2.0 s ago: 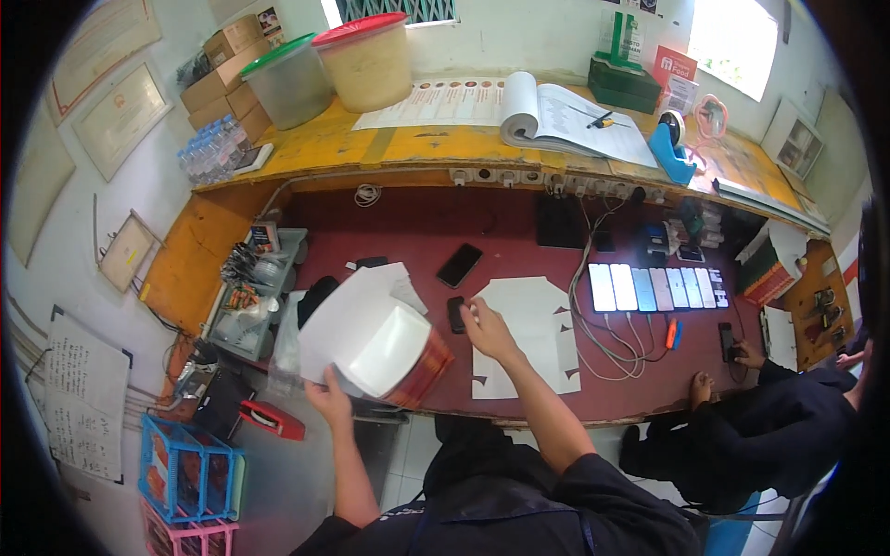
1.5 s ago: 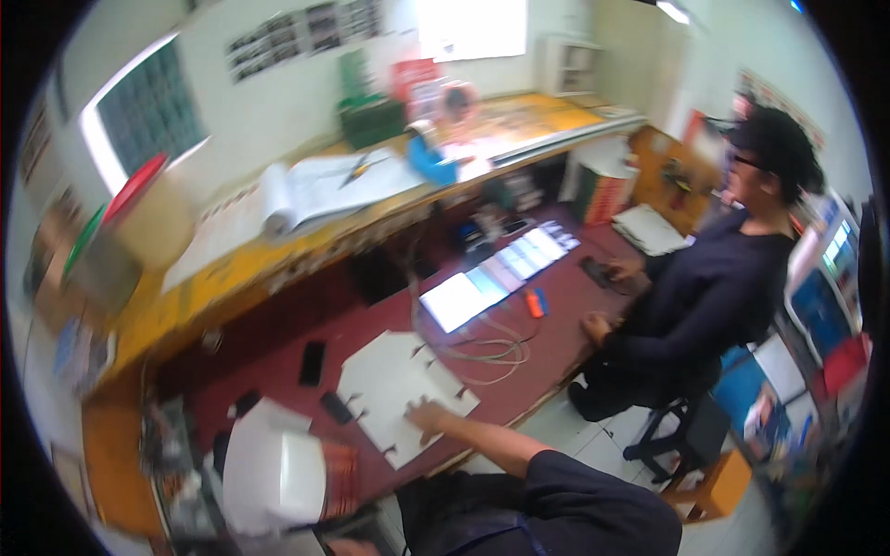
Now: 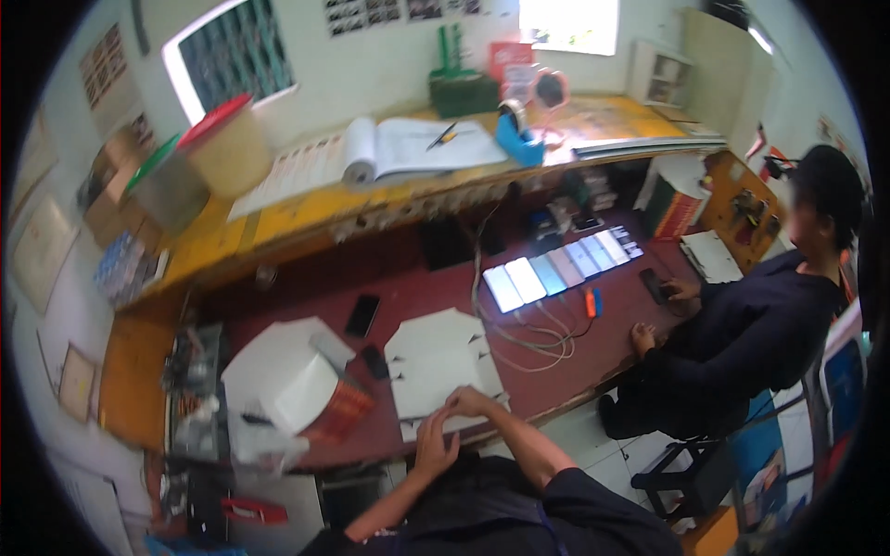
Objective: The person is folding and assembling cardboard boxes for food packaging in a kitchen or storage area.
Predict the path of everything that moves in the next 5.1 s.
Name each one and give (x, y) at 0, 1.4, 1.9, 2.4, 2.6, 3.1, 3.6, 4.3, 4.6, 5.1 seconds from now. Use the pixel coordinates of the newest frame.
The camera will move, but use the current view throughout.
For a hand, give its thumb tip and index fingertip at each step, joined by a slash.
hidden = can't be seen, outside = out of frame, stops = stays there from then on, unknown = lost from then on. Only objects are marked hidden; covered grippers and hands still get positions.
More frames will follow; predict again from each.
red and green cardboard food box: (442, 370) (502, 426) (533, 447) (532, 439) (534, 435) (528, 380) (479, 397) (456, 383) (451, 374) (510, 389)
left hand: (457, 434)/(448, 412) (458, 461)/(459, 458) (484, 468)/(489, 457) (479, 461)/(484, 452) (480, 461)/(484, 454) (500, 484)/(512, 465) (451, 417)/(456, 403) (451, 421)/(453, 397) (454, 418)/(463, 404) (471, 427)/(450, 399)
right hand: (445, 416)/(445, 412) (509, 456)/(508, 449) (492, 461)/(502, 450) (501, 455)/(512, 448) (498, 461)/(507, 451) (583, 390)/(582, 376) (473, 426)/(468, 404) (465, 426)/(470, 421) (470, 414)/(476, 405) (471, 430)/(471, 419)

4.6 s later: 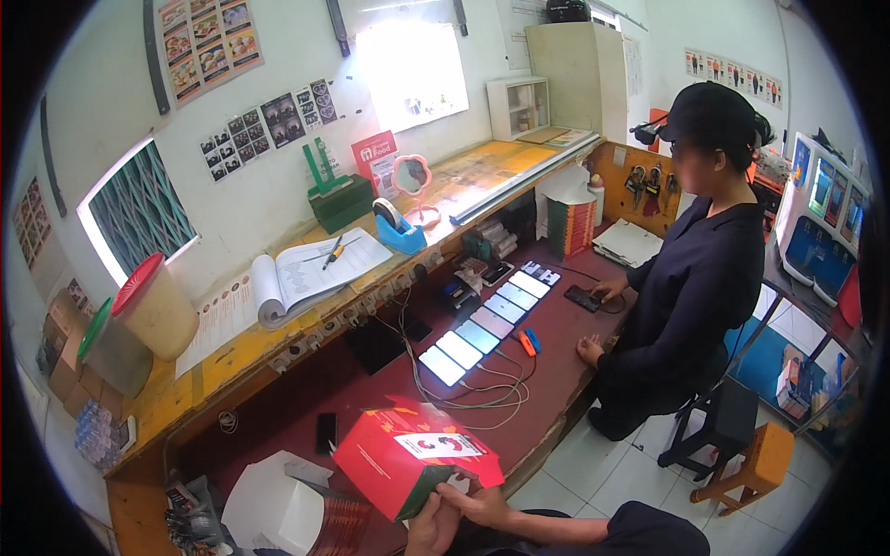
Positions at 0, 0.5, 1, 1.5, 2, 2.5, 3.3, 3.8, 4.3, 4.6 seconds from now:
red and green cardboard food box: (410, 456) (474, 448) (440, 437) (447, 435) (406, 484) (403, 432) (417, 468) (426, 457) (440, 438) (460, 443)
left hand: (435, 492)/(439, 477) (456, 493)/(427, 476) (426, 496)/(405, 483) (422, 482)/(407, 469) (420, 473)/(422, 463) (415, 480)/(399, 464) (442, 485)/(436, 478) (438, 482)/(439, 475) (406, 485)/(412, 480) (427, 481)/(429, 479)
right hand: (444, 484)/(447, 474) (458, 496)/(455, 486) (489, 437)/(512, 412) (498, 452)/(497, 431) (464, 486)/(460, 467) (474, 468)/(464, 472) (459, 477)/(467, 475) (455, 472)/(452, 467) (449, 472)/(446, 466) (445, 482)/(444, 479)

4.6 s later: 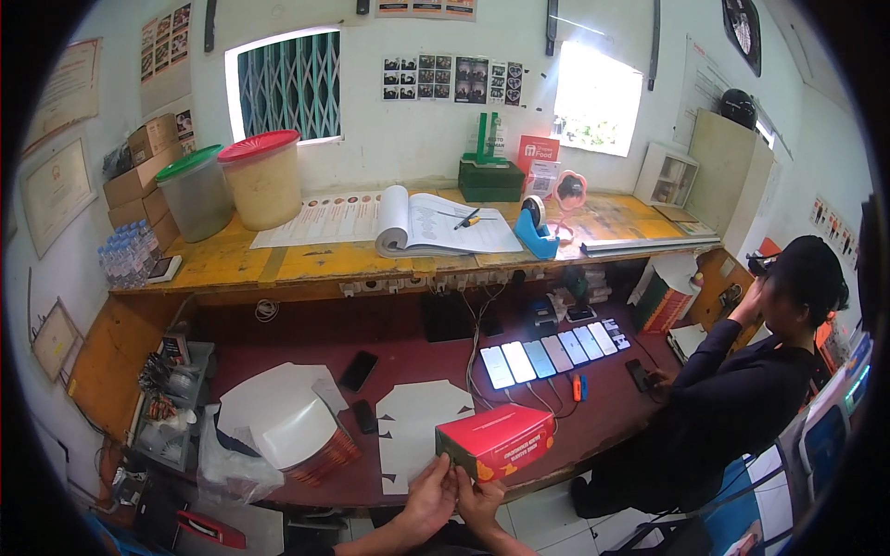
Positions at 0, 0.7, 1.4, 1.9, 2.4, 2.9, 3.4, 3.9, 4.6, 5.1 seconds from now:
stack of folded food boxes: (289, 421) (289, 421) (289, 421) (289, 421) (289, 421) (309, 441) (299, 436) (295, 430) stops
red and green cardboard food box: (495, 441) (463, 443) (389, 467) (419, 441) (300, 397) (287, 420) stops
left hand: (445, 461)/(446, 460) (434, 454)/(435, 452) (417, 473)/(408, 465) (385, 494)/(375, 486) (290, 484)/(299, 474) (309, 489)/(306, 484) (313, 491)/(310, 486) (277, 480)/(250, 474) (256, 467)/(246, 459) (280, 499)/(267, 500)
right hand: (463, 469)/(464, 466) (465, 466)/(463, 460) (444, 468)/(470, 435) (471, 447)/(472, 433) (352, 402)/(361, 398) (307, 389)/(304, 387) (325, 485)/(323, 473) (285, 477)/(294, 463) (304, 401)/(308, 382) (400, 469)/(400, 440)

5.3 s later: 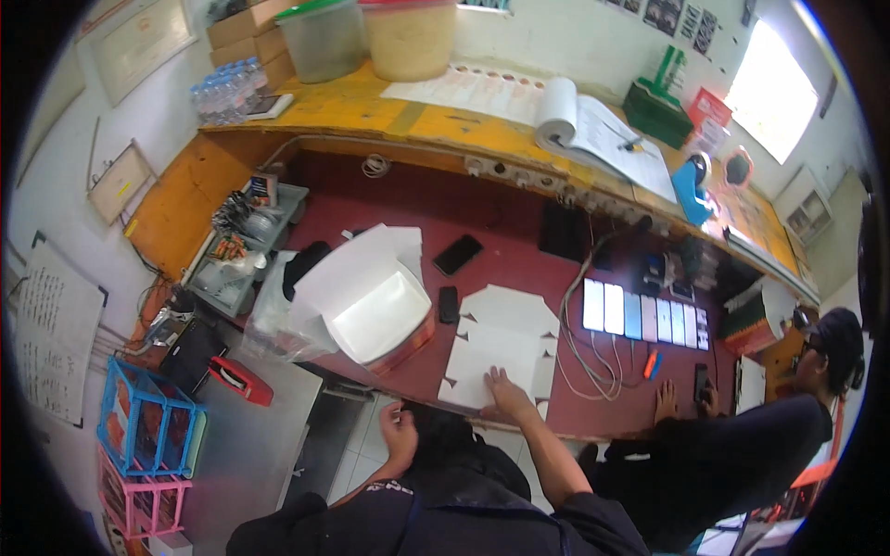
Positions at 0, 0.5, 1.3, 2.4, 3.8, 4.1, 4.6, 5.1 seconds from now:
red and green cardboard food box: (501, 350) (510, 349) (508, 353) (551, 478) (583, 399) (576, 390) (588, 413) (555, 363)
left hand: (406, 412)/(400, 404) (440, 386)/(442, 384) (473, 417)/(478, 391) (492, 469)/(499, 472) (509, 402)/(513, 375) (511, 389)/(514, 366) (510, 415)/(505, 378) (490, 399)/(489, 368)
right hand: (486, 414)/(491, 372) (494, 381)/(494, 378) (481, 384)/(489, 384) (520, 481)/(536, 475) (590, 429)/(589, 406) (540, 417)/(547, 416) (525, 408)/(533, 391) (590, 407)/(622, 408)

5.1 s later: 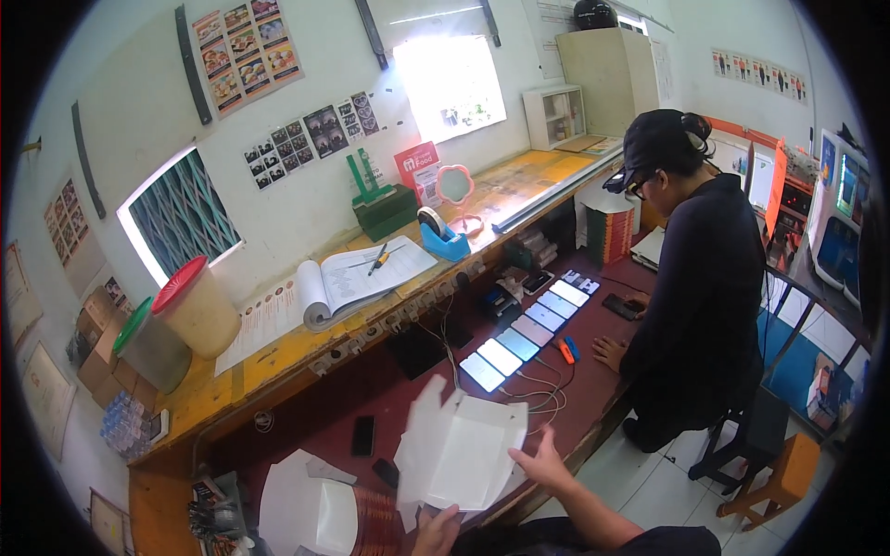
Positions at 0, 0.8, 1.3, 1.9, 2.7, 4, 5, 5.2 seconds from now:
red and green cardboard food box: (462, 448) (475, 436) (446, 472) (428, 448) (465, 464) (428, 493) (427, 501) (418, 483)
left hand: (455, 506)/(440, 489) (449, 490)/(445, 478) (436, 469)/(436, 458) (446, 476)/(427, 466) (427, 487)/(437, 475) (430, 493)/(425, 490) (436, 490)/(435, 490) (456, 509)/(447, 501)
right hand: (522, 442)/(550, 415) (516, 468)/(514, 445) (492, 496)/(484, 465) (503, 473)/(493, 479) (486, 473)/(480, 474) (466, 496)/(457, 461) (461, 500)/(454, 464) (456, 468)/(456, 442)

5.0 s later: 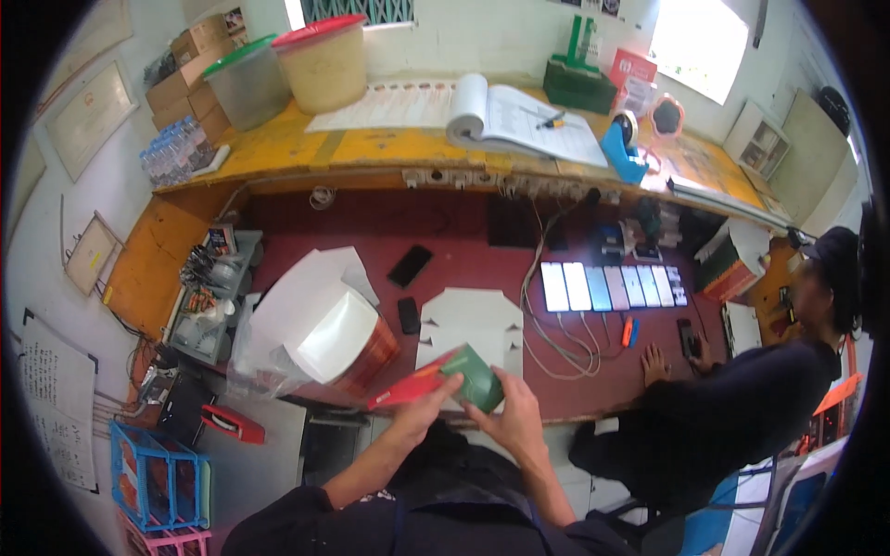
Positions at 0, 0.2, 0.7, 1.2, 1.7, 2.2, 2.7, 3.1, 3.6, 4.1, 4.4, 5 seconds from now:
red and green cardboard food box: (442, 379) (448, 356) (306, 307) (317, 308) (329, 323) stops
red and green cardboard food box: (470, 327) (470, 327) (470, 327) (470, 327) (470, 327) (470, 327) (470, 327) (470, 327) (465, 344) (428, 399) (443, 445) (456, 402)
left hand: (459, 376)/(456, 373) (472, 413)/(468, 398) (298, 393)/(298, 389) (316, 392)/(317, 385) (321, 403)/(321, 395) (296, 366)/(292, 354) (291, 359)/(286, 348) (271, 355)/(258, 343) (354, 429)/(359, 425) (407, 418)/(411, 402) (418, 450)/(425, 452) (424, 441)/(434, 432)
right hand: (473, 401)/(498, 364) (494, 369)/(513, 343) (360, 300)/(366, 291) (348, 303)/(351, 286) (335, 392)/(337, 384) (307, 362)/(309, 355) (340, 294)/(350, 280) (420, 316)/(433, 311) (463, 377)/(463, 373) (454, 437)/(459, 428) (428, 451)/(441, 443) (502, 425)/(518, 416)

